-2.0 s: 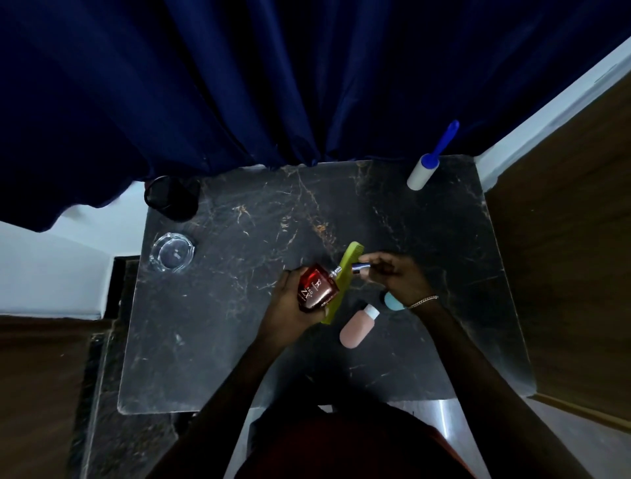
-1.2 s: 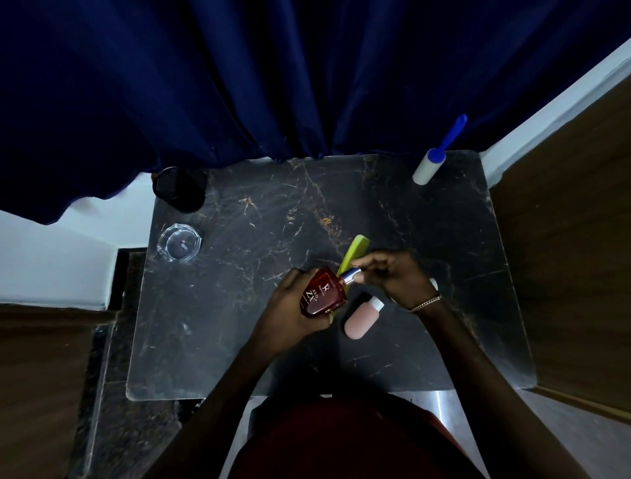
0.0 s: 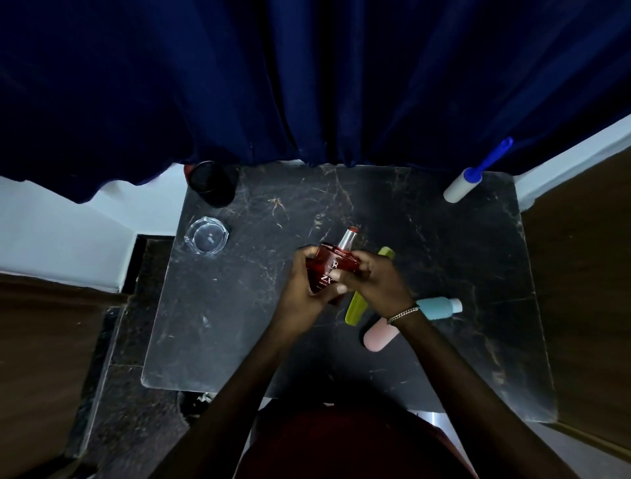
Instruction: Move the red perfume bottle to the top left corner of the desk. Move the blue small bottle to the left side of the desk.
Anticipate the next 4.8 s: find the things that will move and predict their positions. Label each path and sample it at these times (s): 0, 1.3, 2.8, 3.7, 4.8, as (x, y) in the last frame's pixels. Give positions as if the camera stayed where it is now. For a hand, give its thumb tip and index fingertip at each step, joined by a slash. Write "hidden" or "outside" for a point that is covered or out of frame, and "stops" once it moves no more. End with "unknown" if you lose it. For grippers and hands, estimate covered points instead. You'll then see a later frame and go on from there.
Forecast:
red perfume bottle: (332, 267) (258, 185) stops
silver perfume cap: (349, 237) (252, 172) (247, 169) stops
small blue bottle: (437, 308) (437, 308) (437, 308) (447, 307) (348, 255)
left hand: (345, 285)/(321, 251) (247, 216)/(245, 193) (297, 271)/(286, 238) (430, 322)/(429, 290) (346, 265)/(341, 251)
right hand: (332, 274)/(335, 261) (256, 194)/(256, 179) (312, 260)/(332, 229) (450, 306)/(460, 295) (359, 275)/(365, 263)

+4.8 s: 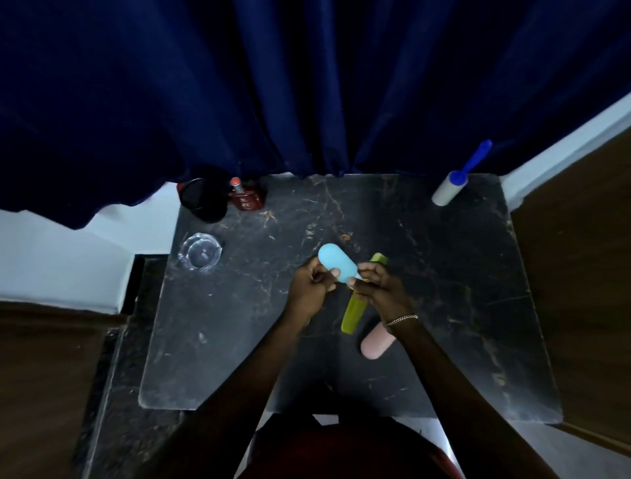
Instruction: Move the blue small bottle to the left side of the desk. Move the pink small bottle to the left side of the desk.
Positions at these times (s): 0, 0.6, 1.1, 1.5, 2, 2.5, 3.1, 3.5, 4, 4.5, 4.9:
small blue bottle: (338, 263) (255, 242) (241, 225) stops
small pink bottle: (379, 341) (379, 341) (379, 341) (379, 341) (379, 341) (379, 341) (379, 341) (384, 343) (334, 315) (266, 283) (240, 257)
left hand: (337, 273)/(331, 260) (255, 253)/(252, 247) (236, 245)/(240, 232) (237, 252)/(237, 233) (242, 268)/(238, 252) (290, 325)/(287, 293) (377, 360)/(364, 335) (378, 357)/(373, 343) (325, 325)/(323, 314) (265, 287)/(260, 274) (236, 273)/(236, 255)
right hand: (350, 282)/(356, 270) (256, 261)/(269, 250) (248, 235)/(251, 218) (250, 235)/(251, 219) (249, 256)/(259, 230) (309, 330)/(328, 301) (387, 334)/(397, 318) (389, 339)/(393, 324) (349, 314)/(349, 294) (267, 297)/(271, 281) (247, 264)/(248, 254)

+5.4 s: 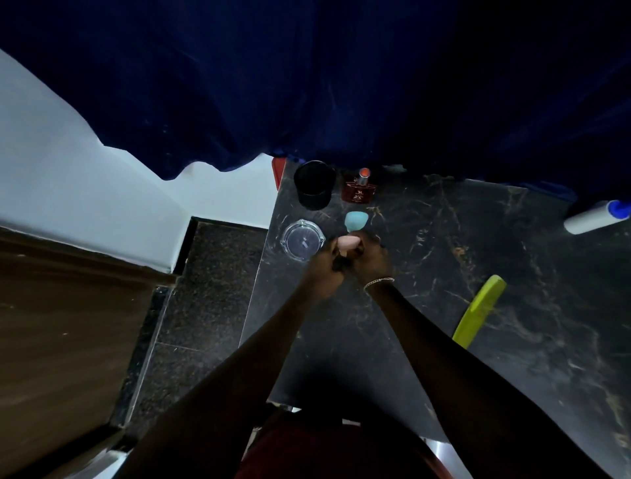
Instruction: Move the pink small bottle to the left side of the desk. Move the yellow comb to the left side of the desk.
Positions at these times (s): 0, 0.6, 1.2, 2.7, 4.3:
yellow comb: (478, 312) (478, 312) (478, 312) (475, 324) (389, 232)
left hand: (342, 267)/(344, 243) (344, 273)/(343, 245) (379, 321)/(372, 300) (444, 308)/(451, 310) (391, 262)/(387, 254)
right hand: (348, 252)/(348, 238) (348, 259)/(351, 243) (403, 296)/(413, 280) (480, 297)/(466, 305) (399, 233)/(405, 239)

